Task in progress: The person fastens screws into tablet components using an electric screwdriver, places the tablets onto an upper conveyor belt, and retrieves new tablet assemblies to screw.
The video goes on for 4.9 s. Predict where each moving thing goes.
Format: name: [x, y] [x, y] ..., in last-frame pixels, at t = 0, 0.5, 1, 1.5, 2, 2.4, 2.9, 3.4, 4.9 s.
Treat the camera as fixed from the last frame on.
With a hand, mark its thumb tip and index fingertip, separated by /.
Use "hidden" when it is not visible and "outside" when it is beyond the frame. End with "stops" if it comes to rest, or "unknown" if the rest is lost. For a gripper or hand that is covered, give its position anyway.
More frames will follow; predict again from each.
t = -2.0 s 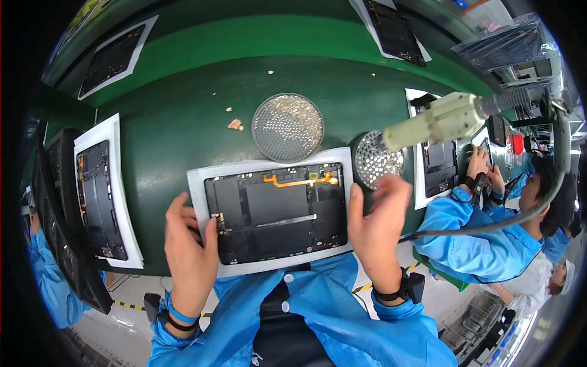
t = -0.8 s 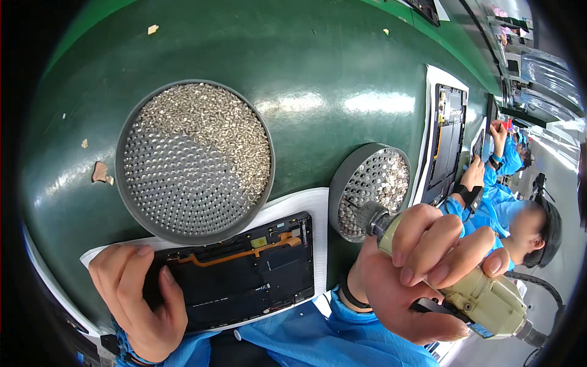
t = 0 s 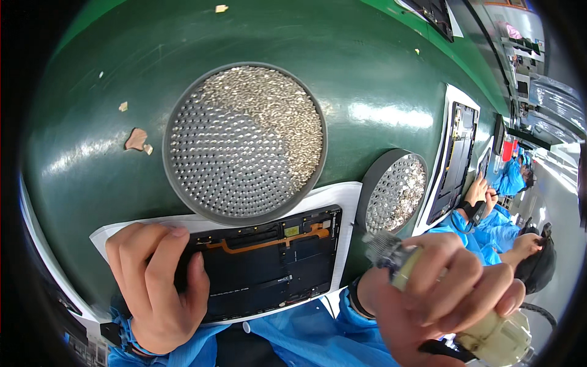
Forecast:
pale green electric screwdriver: [463, 307] [449, 292] [449, 283] [437, 321] [440, 310] [438, 318] [444, 275] [447, 264] [345, 335]
black tablet assembly on white sheet: [252, 268] [250, 266] [239, 278] [230, 279] [233, 274] [230, 276] [224, 277] [223, 276] [219, 275]
left hand: [186, 256]/[181, 229] [199, 258]/[186, 230] [201, 262]/[183, 248] [198, 275]/[204, 242] [197, 277]/[204, 241] [203, 272]/[210, 241] [195, 274]/[209, 243] [207, 272]/[207, 244] [209, 277]/[211, 250]
right hand: outside/[539, 296] [433, 337]/[489, 278] outside/[491, 297] outside/[508, 351] outside/[481, 326] outside/[504, 364] outside/[515, 345] outside/[523, 295] unknown

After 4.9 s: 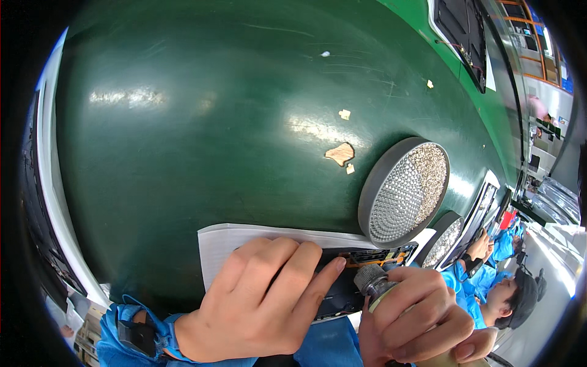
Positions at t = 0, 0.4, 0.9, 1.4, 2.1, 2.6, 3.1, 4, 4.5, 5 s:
pale green electric screwdriver: [427, 326] [444, 332] [477, 291] [475, 293] [443, 328] [438, 328] [471, 281] [458, 210] stops
black tablet assembly on white sheet: [328, 284] [324, 283] [314, 285] [315, 285] [329, 288] [326, 294] [323, 279] hidden hidden hidden
black tablet assembly on white sheet: [461, 37] [461, 37] [461, 37] [461, 37] [461, 37] [461, 37] [461, 37] [461, 37] outside outside
left hand: [306, 284]/[332, 262] [306, 279]/[321, 260] [297, 290]/[336, 262] [300, 292]/[336, 263] [323, 278]/[324, 259] [321, 274]/[326, 261] [238, 306]/[235, 272] [139, 313]/[109, 319] [203, 277]/[199, 268] [201, 278]/[201, 268]
right hand: outside/[490, 351] outside/[514, 340] [489, 361]/[537, 272] [485, 362]/[532, 279] outside/[496, 346] outside [439, 330]/[475, 294] [511, 42]/[506, 49] unknown

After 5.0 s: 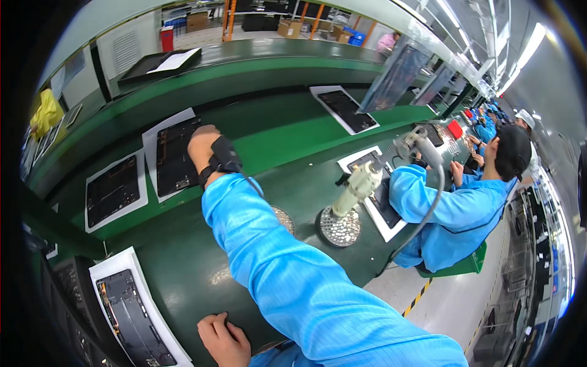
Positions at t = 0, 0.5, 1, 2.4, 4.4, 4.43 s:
pale green electric screwdriver: [360, 186] [360, 186] [360, 186] [360, 186] [404, 236] [402, 235]
black tablet assembly on white sheet: [179, 156] [178, 189] [226, 310] [282, 294] [292, 287] [293, 287]
left hand: [231, 323]/[225, 313] [193, 304]/[199, 268] [207, 357]/[196, 339] [236, 318]/[217, 303] [251, 289]/[248, 268] [251, 289]/[248, 268]
right hand: [201, 138]/[205, 136] [215, 176]/[223, 180] [292, 316]/[302, 307] [339, 233]/[361, 212] [341, 245]/[352, 206] [341, 245]/[351, 207]

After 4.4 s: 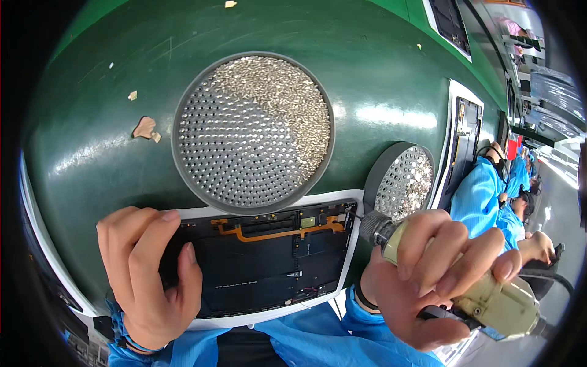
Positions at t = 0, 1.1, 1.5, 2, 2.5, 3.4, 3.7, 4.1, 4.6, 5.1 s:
pale green electric screwdriver: [463, 283] [470, 301] [460, 291] [461, 311] [466, 255] [463, 316] [394, 334] [390, 332] [374, 343] [471, 277]
black tablet assembly on white sheet: [259, 262] [247, 270] [242, 267] [240, 265] [233, 267] [235, 267] [233, 266] [234, 266] [234, 267] [226, 272]
left hand: [175, 247]/[171, 215] [200, 260]/[216, 229] [209, 263]/[216, 230] [214, 259]/[215, 228] [214, 261]/[215, 232] [216, 259]/[219, 234] [218, 262]/[218, 234] [222, 270]/[225, 237] [224, 261]/[221, 239] [213, 270]/[209, 236]
right hand: [438, 354]/[509, 266] outside/[524, 298] outside/[531, 285] unknown

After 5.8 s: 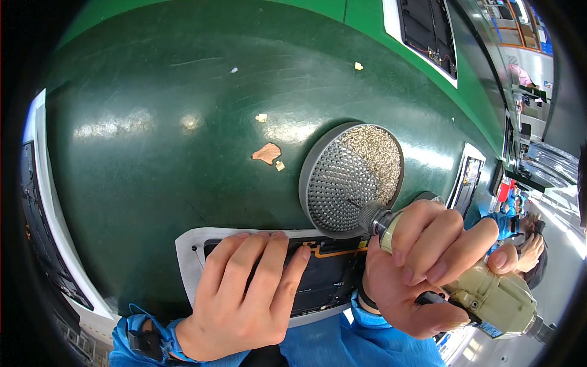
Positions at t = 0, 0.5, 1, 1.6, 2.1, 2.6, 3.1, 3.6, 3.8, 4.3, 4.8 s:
pale green electric screwdriver: [460, 275] [433, 324] [430, 314] [364, 327] [402, 202] [488, 184] stops
black tablet assembly on white sheet: [298, 280] [314, 275] [325, 277] [278, 276] [373, 356] outside outside hidden hidden hidden hidden
left hand: [285, 275]/[295, 250] [291, 268]/[291, 255] [295, 268]/[295, 257] [272, 273]/[271, 247] [230, 280]/[230, 253] [209, 258]/[166, 216] [161, 253]/[151, 206] [84, 264]/[87, 241] [144, 282]/[123, 240] [182, 278]/[166, 251] [164, 275]/[143, 240]
right hand: [454, 350]/[510, 255] outside/[501, 328] [412, 366]/[452, 325] outside/[365, 335] [378, 278]/[458, 226] [342, 243]/[375, 233] [378, 265]/[383, 253] [405, 239]/[400, 215] outside unknown

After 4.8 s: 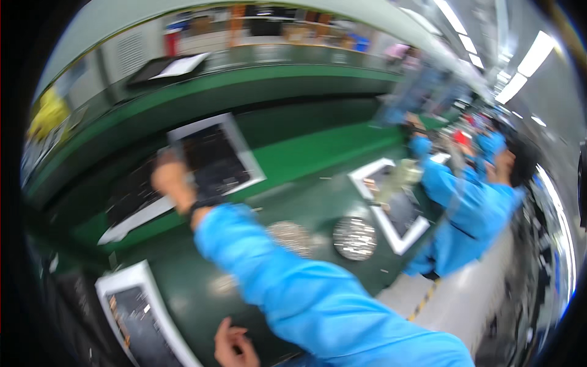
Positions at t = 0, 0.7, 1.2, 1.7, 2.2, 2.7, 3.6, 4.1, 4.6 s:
pale green electric screwdriver: [399, 179] [399, 179] [399, 179] [399, 179] [399, 179] [399, 179] [399, 179] [415, 206] [417, 244]
black tablet assembly on white sheet: [139, 191] [139, 205] [139, 205] [139, 205] [139, 205] [139, 205] [139, 205] [139, 205] hidden
black tablet assembly on white sheet: [213, 161] [208, 158] [174, 171] [250, 283] [301, 313] [310, 312] [304, 305] [316, 305] [319, 306]
left hand: [243, 336]/[226, 318] [243, 327]/[243, 318] [235, 320]/[225, 303] [246, 347]/[233, 322] [258, 341]/[254, 323] [284, 330]/[278, 311] [255, 328]/[241, 314] [286, 287]/[284, 273] [281, 294]/[284, 276]
right hand: [160, 176]/[165, 168] [236, 145]/[241, 141] [212, 167]/[222, 167] [308, 302]/[311, 300] [353, 325]/[362, 322] [363, 289]/[371, 289] [359, 282]/[369, 276] [388, 216]/[407, 195] [397, 249]/[407, 219]

